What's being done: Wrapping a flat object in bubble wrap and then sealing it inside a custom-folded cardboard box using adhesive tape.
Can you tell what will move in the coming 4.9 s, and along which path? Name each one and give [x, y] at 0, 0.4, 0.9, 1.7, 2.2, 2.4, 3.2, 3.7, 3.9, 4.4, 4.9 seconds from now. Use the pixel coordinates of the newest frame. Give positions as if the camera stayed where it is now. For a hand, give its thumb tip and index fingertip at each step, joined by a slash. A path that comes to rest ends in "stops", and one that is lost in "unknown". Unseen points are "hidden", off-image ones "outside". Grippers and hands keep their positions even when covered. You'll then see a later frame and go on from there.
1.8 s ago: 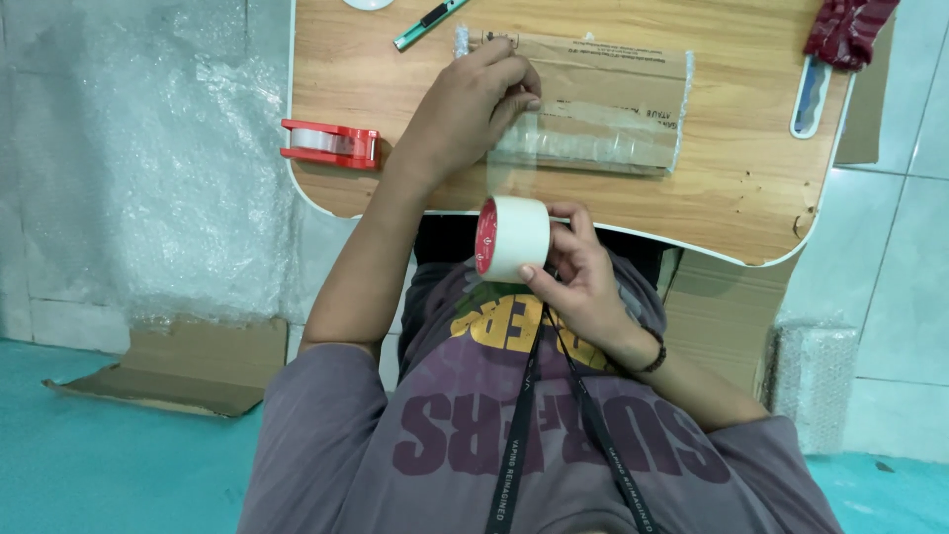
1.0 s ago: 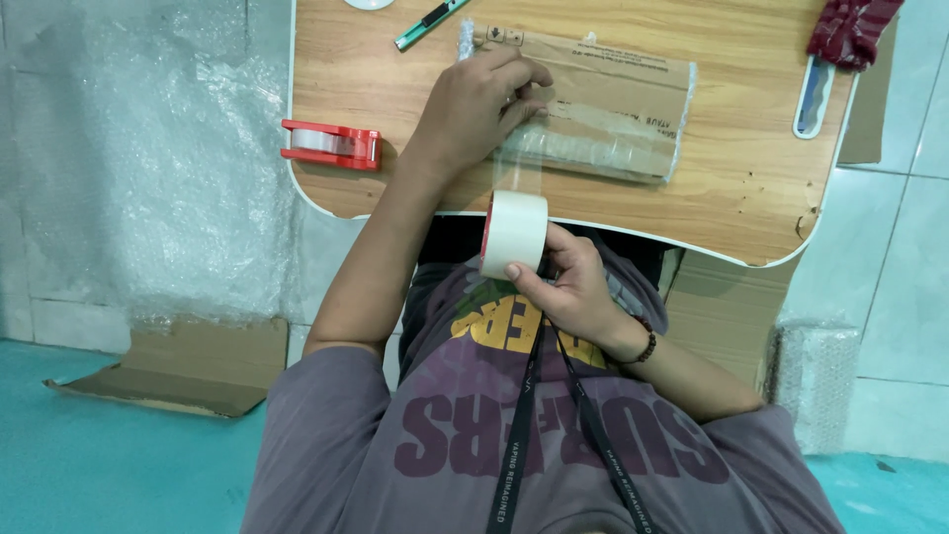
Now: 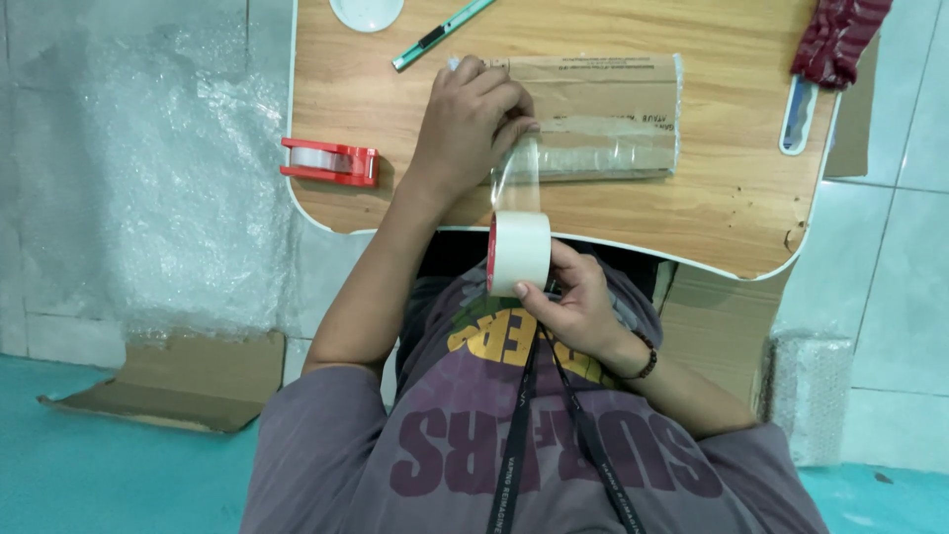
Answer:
flat cardboard package: [568, 119] [565, 117] [564, 118] [565, 121] [556, 121] [556, 126] [560, 125] [562, 124] [562, 133] [569, 139] [570, 143]
roll of clear packing tape: [519, 254] [520, 254] [519, 250] [515, 251] [509, 249] [507, 251] [507, 251] [508, 254] [510, 262] [513, 268] [513, 273]
left hand: [535, 126]/[523, 116] [533, 123]/[521, 114] [537, 126]/[524, 117] [533, 130]/[518, 92] [514, 120]/[493, 82] [505, 108]/[493, 83] [530, 125]/[493, 90] [535, 128]/[495, 86] [535, 140]/[502, 70] [539, 143]/[509, 78] [542, 143]/[517, 89]
right hand: [521, 292]/[512, 255] [521, 294]/[512, 254] [519, 289]/[511, 253] [514, 287]/[505, 253] [512, 286]/[501, 249] [511, 288]/[500, 251] [512, 293]/[502, 257] [510, 284]/[527, 263] [515, 290]/[547, 245] [519, 301]/[545, 236] [528, 288]/[539, 229]

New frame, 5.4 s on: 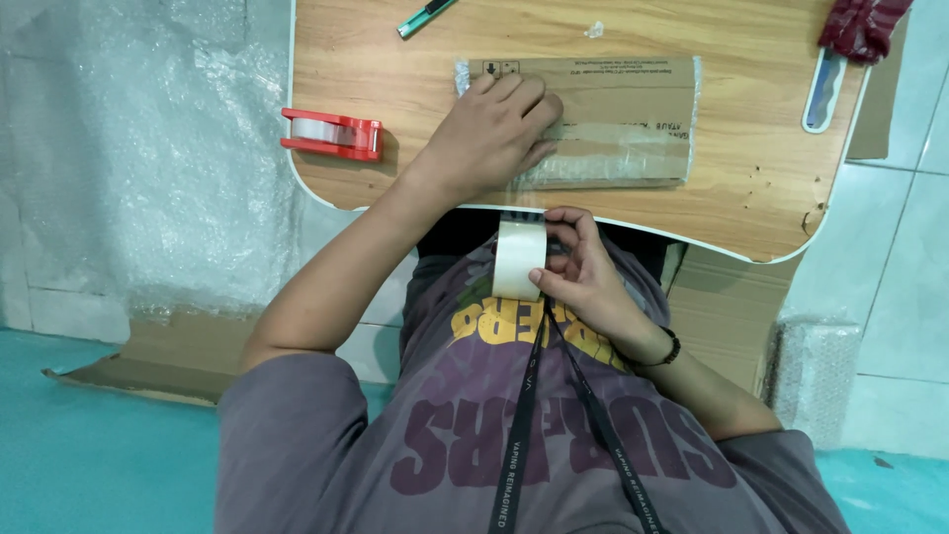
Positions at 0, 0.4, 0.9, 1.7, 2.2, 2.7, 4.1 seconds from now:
flat cardboard package: [578, 122] [578, 133] [572, 132] [581, 139] [594, 138] [593, 148] [635, 38]
roll of clear packing tape: [519, 260] [515, 267] [515, 270] [536, 282] [538, 281] [551, 289] [577, 139]
left hand: [552, 142]/[551, 106] [549, 161]/[550, 114] [501, 211]/[542, 128] [502, 202]/[545, 138] [490, 190]/[521, 112] [497, 157]/[520, 122] [516, 98]/[544, 45]
right hand: [536, 278]/[546, 216] [532, 289]/[541, 217] [531, 296]/[527, 218] [549, 320]/[542, 207] [555, 324]/[545, 211] [570, 325]/[545, 211] [601, 145]/[615, 63]

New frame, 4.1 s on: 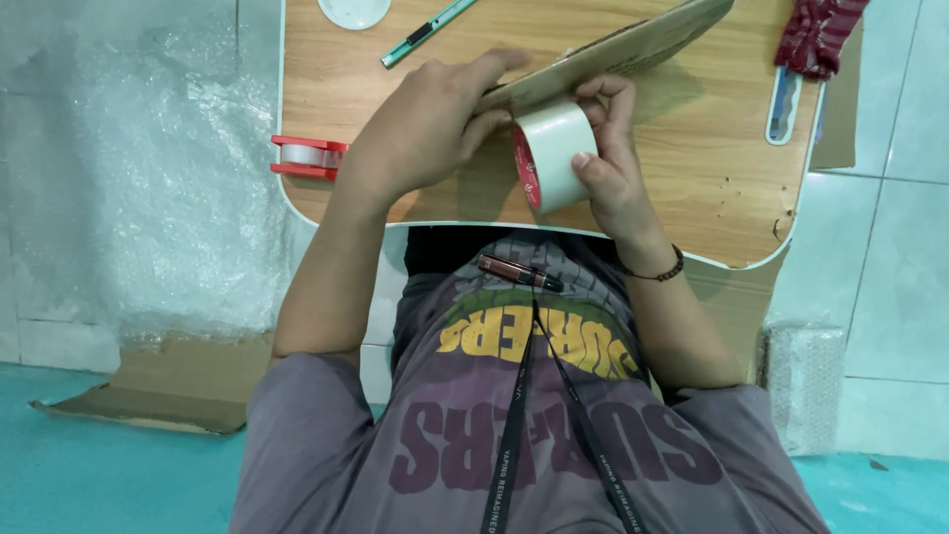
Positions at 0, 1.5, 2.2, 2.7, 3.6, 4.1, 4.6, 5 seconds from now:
flat cardboard package: [601, 62] [604, 75] [625, 90] [635, 99] [630, 97] [602, 95] [601, 99] [605, 110]
roll of clear packing tape: [555, 156] [544, 176] [571, 203] [582, 212] [572, 221] [561, 204] [561, 208] [573, 217]
green utility knife: [429, 30] [429, 30] [429, 30] [429, 30] [429, 30] [467, 75] [505, 119] [534, 153]
left hand: [495, 120]/[519, 71] [540, 79]/[512, 78] [568, 112]/[542, 97] [574, 122]/[541, 109] [572, 115]/[545, 104] [523, 21]/[501, 70] unknown
right hand: [577, 160]/[585, 85] [558, 187]/[582, 107] [589, 214]/[597, 144] [601, 218]/[600, 153] [578, 232]/[615, 78] [565, 207]/[611, 49] [565, 216]/[613, 65] [579, 224]/[622, 63]

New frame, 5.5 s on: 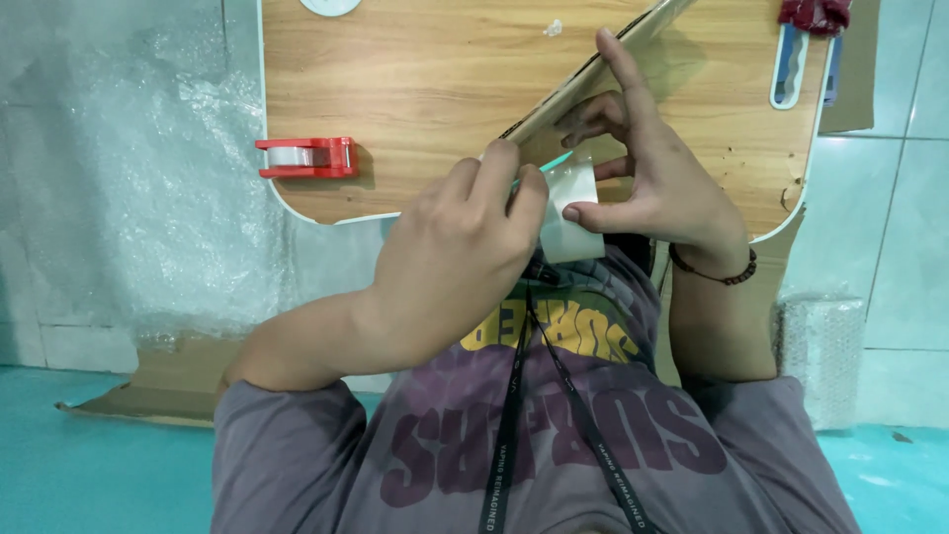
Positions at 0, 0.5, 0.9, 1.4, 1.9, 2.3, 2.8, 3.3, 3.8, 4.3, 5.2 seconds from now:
flat cardboard package: [590, 85] [521, 60] [533, 96] [629, 121] [659, 133] [657, 149] [658, 148] [657, 151] [644, 154] stops
roll of clear packing tape: [572, 212] [561, 219] [570, 246] [623, 277] [600, 295] [614, 311] [621, 302] [626, 313] stops
green utility knife: [546, 168] [548, 150] [463, 115] [574, 116] [589, 101] [595, 131] [601, 132] [603, 132] [625, 246] [625, 251] [557, 254]
left hand: [509, 203]/[516, 169] [502, 185]/[510, 152] [503, 174]/[442, 117] [560, 173]/[548, 96] [577, 151]/[573, 87] [572, 170]/[580, 119] [574, 171]/[585, 118] [572, 170]/[581, 115] [580, 265]/[603, 232] [589, 276]/[607, 244] [521, 271]/[538, 245]
right hand: [571, 219]/[603, 39] [554, 210]/[565, 77] [571, 234]/[572, 109] [629, 269]/[644, 204] [615, 294]/[630, 208] [629, 318]/[636, 193] [625, 289]/[627, 189] [632, 302]/[622, 195] [635, 306]/[623, 194] stops

